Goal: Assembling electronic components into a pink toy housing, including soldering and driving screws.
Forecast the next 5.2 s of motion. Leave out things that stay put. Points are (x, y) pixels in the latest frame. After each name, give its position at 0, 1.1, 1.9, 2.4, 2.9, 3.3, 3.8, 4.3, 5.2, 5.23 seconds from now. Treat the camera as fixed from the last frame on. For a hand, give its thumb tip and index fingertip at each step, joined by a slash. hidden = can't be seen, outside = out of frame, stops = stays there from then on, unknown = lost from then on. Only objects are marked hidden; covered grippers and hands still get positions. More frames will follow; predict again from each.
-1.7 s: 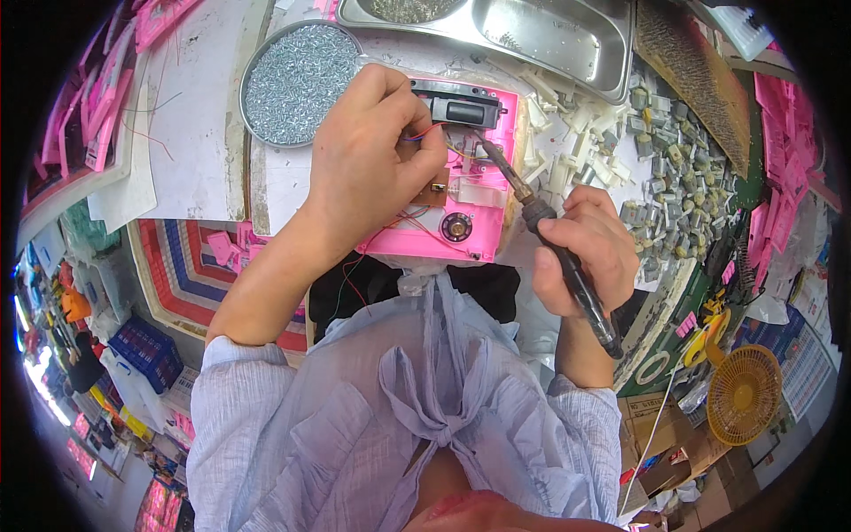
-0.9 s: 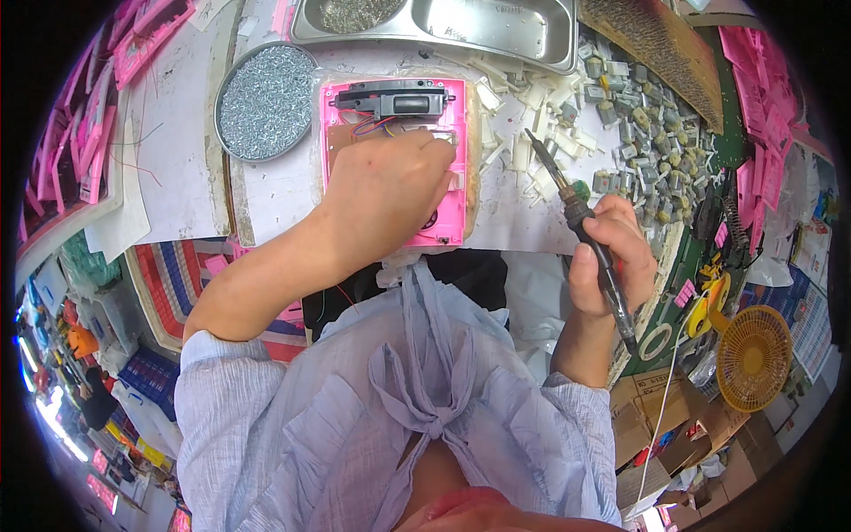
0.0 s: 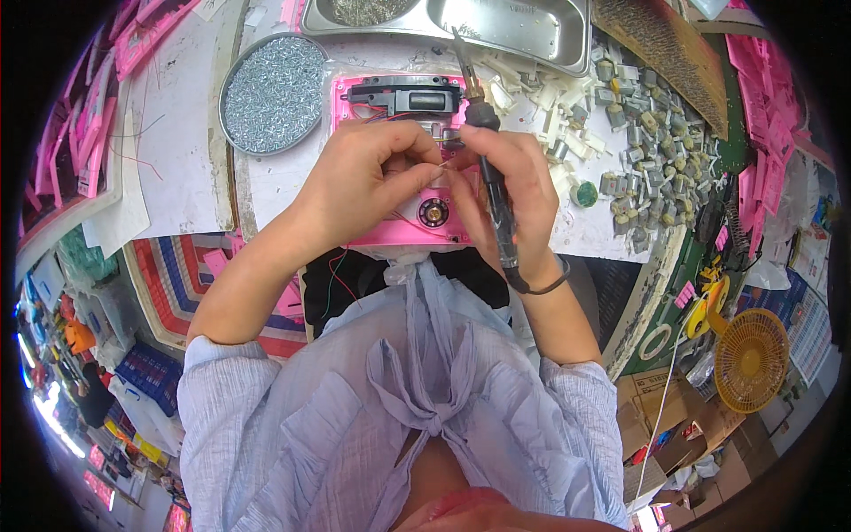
soldering iron: (489, 160) (530, 255) (543, 260) (547, 261) (540, 257) (541, 259) (565, 263) (703, 322) (738, 239) (738, 239)
left hand: (432, 169)/(428, 165) (423, 196)/(427, 184) (422, 196)/(426, 184) (422, 203)/(428, 191) (419, 205)/(430, 194) (418, 207)/(430, 193) (413, 221)/(434, 205) (410, 214)/(426, 200) (399, 203)/(430, 187) (398, 203)/(429, 187)
right hand: (456, 175)/(463, 132) (513, 260)/(516, 240) (532, 266)/(538, 242) (532, 266)/(536, 243) (518, 264)/(521, 243) (521, 265)/(522, 245) (547, 270)/(553, 245) (667, 285)/(677, 268) (625, 222)/(633, 215) (591, 226)/(603, 216)

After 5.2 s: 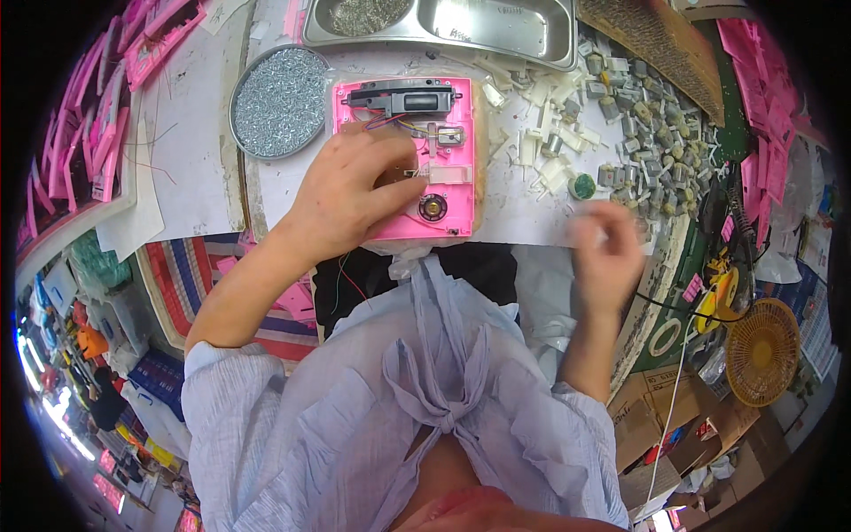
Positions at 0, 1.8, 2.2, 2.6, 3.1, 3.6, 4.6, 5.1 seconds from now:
left hand: (400, 200)/(427, 183) (399, 207)/(411, 191) (411, 170)/(428, 154) (426, 158)/(436, 137) (426, 157)/(436, 137) (428, 158)/(437, 139) (425, 144)/(439, 127) (430, 140)/(448, 125)
right hand: (591, 219)/(603, 208) (440, 211)/(427, 181) (464, 138)/(482, 140) (461, 137)/(483, 135) (474, 144)/(479, 142) (470, 137)/(487, 146) (740, 114)/(746, 118) (772, 121)/(778, 121)

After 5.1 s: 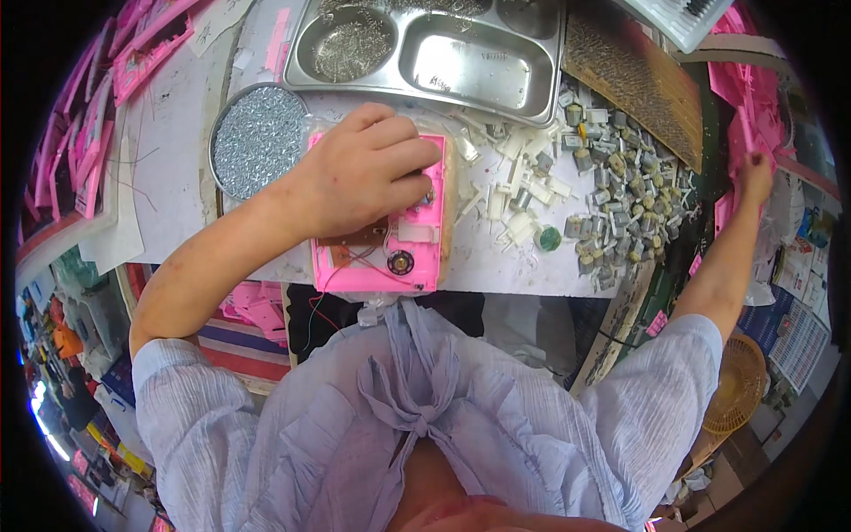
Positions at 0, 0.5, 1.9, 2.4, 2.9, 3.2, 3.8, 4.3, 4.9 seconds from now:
pink plastic back cover: (745, 133) (682, 232) (376, 212) (373, 215) stops
left hand: (399, 197)/(417, 183) (366, 177)/(387, 85) (344, 238)/(315, 177) (339, 240)/(311, 185) (321, 226)/(317, 189) (250, 163)/(246, 157) (320, 165)/(310, 165) (277, 142)/(260, 141) (251, 142)/(248, 138)
right hand: (749, 153)/(756, 152) (785, 256)/(804, 219) (433, 265)/(457, 195) (427, 273)/(449, 199) (437, 258)/(444, 203) (301, 132)/(298, 123) (366, 88)/(375, 89) (445, 134)/(445, 124) (436, 136)/(437, 125)

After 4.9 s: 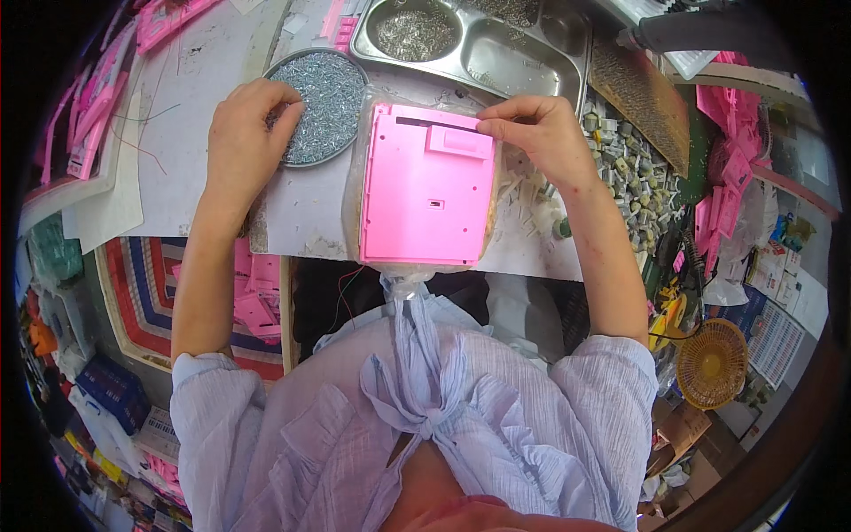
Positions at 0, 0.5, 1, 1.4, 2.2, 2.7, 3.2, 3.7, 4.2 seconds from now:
left hand: (297, 105)/(293, 101) (459, 192)/(458, 184) (357, 128)/(351, 116) (290, 120)/(281, 118) (363, 153)/(359, 155) (417, 186)/(419, 196) (460, 234)/(449, 234) (469, 198)/(450, 213) (391, 217)/(375, 222)
right hand: (482, 127)/(480, 118) (476, 127)/(474, 120) (488, 105)/(485, 92) (329, 89)/(334, 85) (377, 124)/(369, 110) (435, 212)/(450, 195) (468, 241)/(463, 223) (484, 225)/(491, 218) (471, 234)/(474, 227)

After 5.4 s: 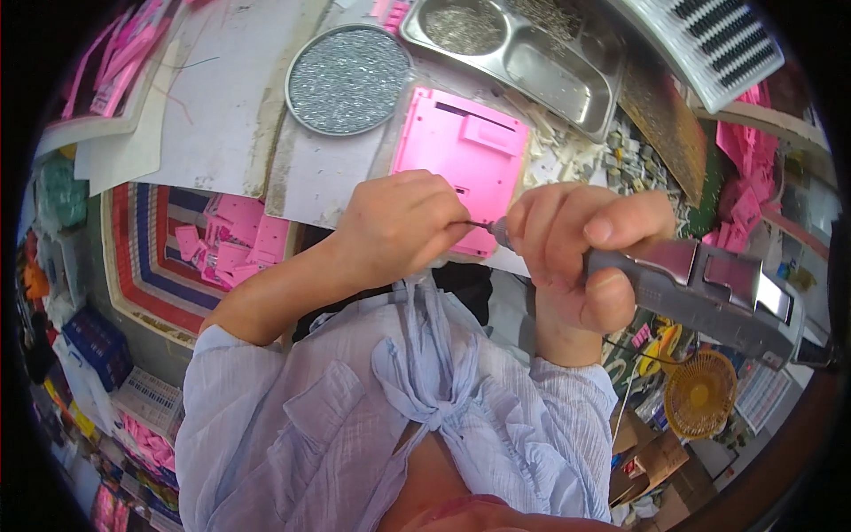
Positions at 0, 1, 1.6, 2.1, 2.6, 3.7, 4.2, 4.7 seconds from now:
gray electric screwdriver: (665, 283) (641, 330) (621, 353) (658, 288) (677, 184) (658, 183) (651, 167) (615, 104)
left hand: (461, 236)/(461, 217) (447, 194)/(459, 183) (452, 198)/(466, 187) (450, 205)/(466, 192) (447, 208)/(460, 198) (411, 155)/(404, 146) (408, 149)/(404, 130) (352, 92)/(344, 88)
right hand: (606, 307)/(602, 217) (567, 320)/(591, 271) (525, 340)/(549, 313) (545, 256)/(565, 239) (584, 134)/(601, 144) (553, 135)/(508, 83) (539, 93)/(497, 59) (455, 39)/(472, 32)

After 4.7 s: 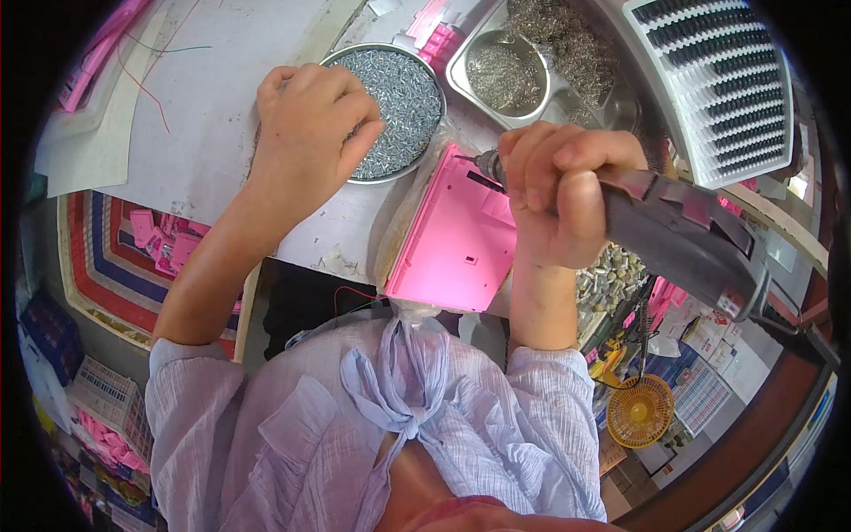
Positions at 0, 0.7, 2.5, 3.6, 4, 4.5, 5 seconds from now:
pink plastic back cover: (459, 237) (459, 237) (459, 237) (459, 237) (459, 237) (459, 237) (311, 198)
gray electric screwdriver: (638, 219) (608, 257) (568, 445) (566, 403) (644, 342) (599, 373) (686, 384)
left hand: (372, 124)/(365, 120) (401, 181)/(396, 177) (391, 263)/(411, 260) (393, 265)/(432, 251) (454, 258)/(480, 254) (461, 258)/(481, 252) (242, 210)/(233, 179)
right hand: (565, 184)/(570, 160) (486, 196)/(512, 187) (551, 468)/(537, 415) (508, 388)/(507, 365) (610, 308)/(614, 290) (550, 358)/(555, 338) (687, 366)/(698, 344)

